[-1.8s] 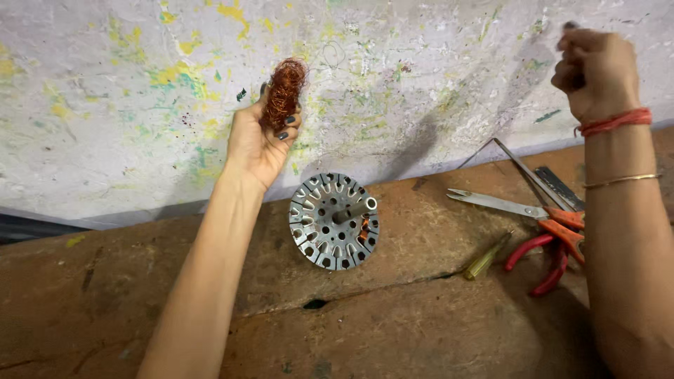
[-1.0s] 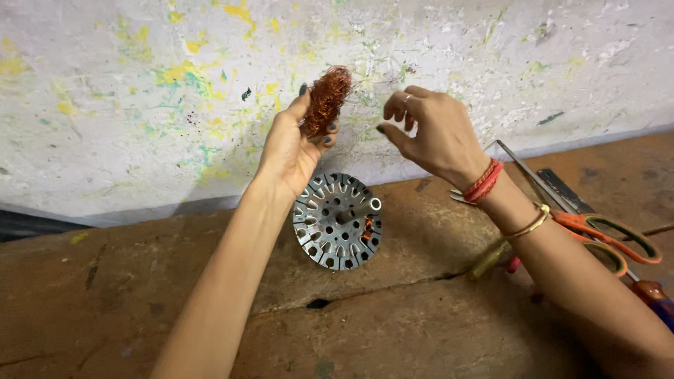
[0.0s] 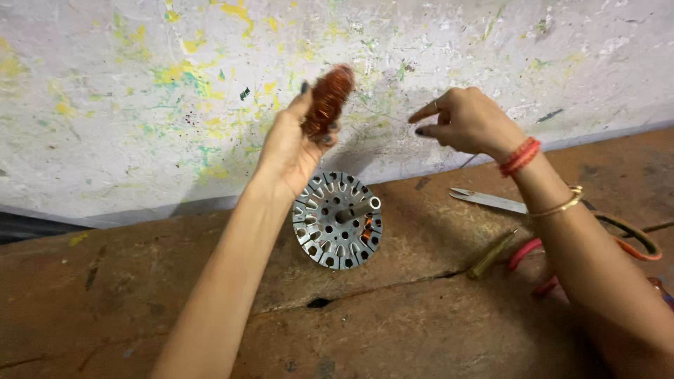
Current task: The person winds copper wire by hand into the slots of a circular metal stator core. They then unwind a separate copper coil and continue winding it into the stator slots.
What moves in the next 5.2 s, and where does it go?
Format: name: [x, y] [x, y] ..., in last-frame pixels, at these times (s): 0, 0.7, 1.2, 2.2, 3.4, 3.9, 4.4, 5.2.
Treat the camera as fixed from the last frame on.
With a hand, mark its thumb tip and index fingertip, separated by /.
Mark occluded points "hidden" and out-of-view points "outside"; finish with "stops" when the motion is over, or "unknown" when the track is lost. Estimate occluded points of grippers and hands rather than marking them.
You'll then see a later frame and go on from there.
bundle of copper wire: [329, 102] [348, 98] [371, 112] [380, 144] [376, 150] [375, 106] [393, 152] [376, 132]
left hand: [309, 95]/[325, 93] [327, 91]/[338, 87] [355, 95]/[366, 98] [372, 124]/[383, 119] [380, 142]/[387, 131] [354, 95]/[368, 90] [401, 158]/[407, 140] [362, 108]/[373, 110]
right hand: [414, 126]/[409, 117] [396, 118]/[387, 136] [393, 142]/[400, 163] [409, 124]/[419, 144] [414, 114]/[411, 132] [402, 132]/[404, 156] [423, 111]/[434, 137] [396, 151]/[401, 169]

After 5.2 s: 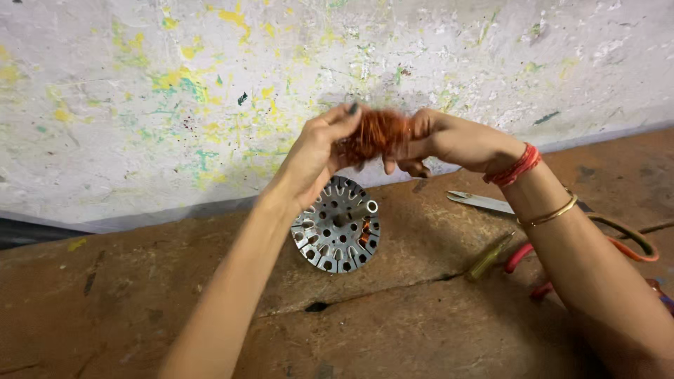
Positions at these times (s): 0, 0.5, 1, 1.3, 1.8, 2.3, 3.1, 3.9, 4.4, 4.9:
bundle of copper wire: [374, 135] [361, 124] [360, 110] [339, 100] [346, 106] [349, 113] [382, 113] [364, 118] [374, 94] [385, 144]
left hand: [360, 111]/[371, 113] [366, 120]/[369, 108] [347, 107]/[346, 98] [332, 118]/[341, 94] [325, 129]/[353, 103] [343, 126]/[357, 81] [364, 115]/[372, 101] [361, 128]/[371, 103] [363, 96]/[359, 83] [383, 152]/[389, 131]
right hand: [394, 154]/[400, 171] [398, 149]/[403, 174] [388, 158]/[387, 186] [394, 172]/[376, 190] [401, 175]/[406, 193] [404, 164]/[394, 180] [417, 137]/[423, 161] [429, 109]/[415, 109] [399, 149]/[375, 162] [429, 110]/[423, 114]

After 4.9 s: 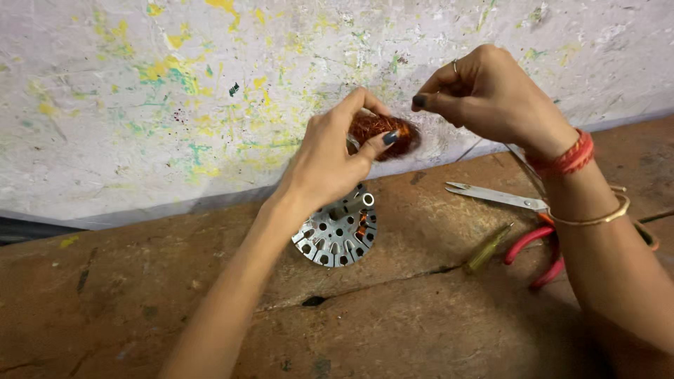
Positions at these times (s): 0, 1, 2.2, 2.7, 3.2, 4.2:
bundle of copper wire: [382, 136] [394, 138] [297, 74] [360, 100] [362, 109] [359, 110]
left hand: [380, 143]/[386, 122] [380, 130]/[389, 114] [285, 65]/[299, 59] [360, 99]/[351, 82] [367, 119]/[367, 97] [346, 112]/[349, 103]
right hand: [426, 101]/[420, 104] [431, 91]/[439, 114] [541, 129]/[526, 69] [407, 106]/[395, 92] [400, 113]/[391, 135] [383, 147]/[377, 165]

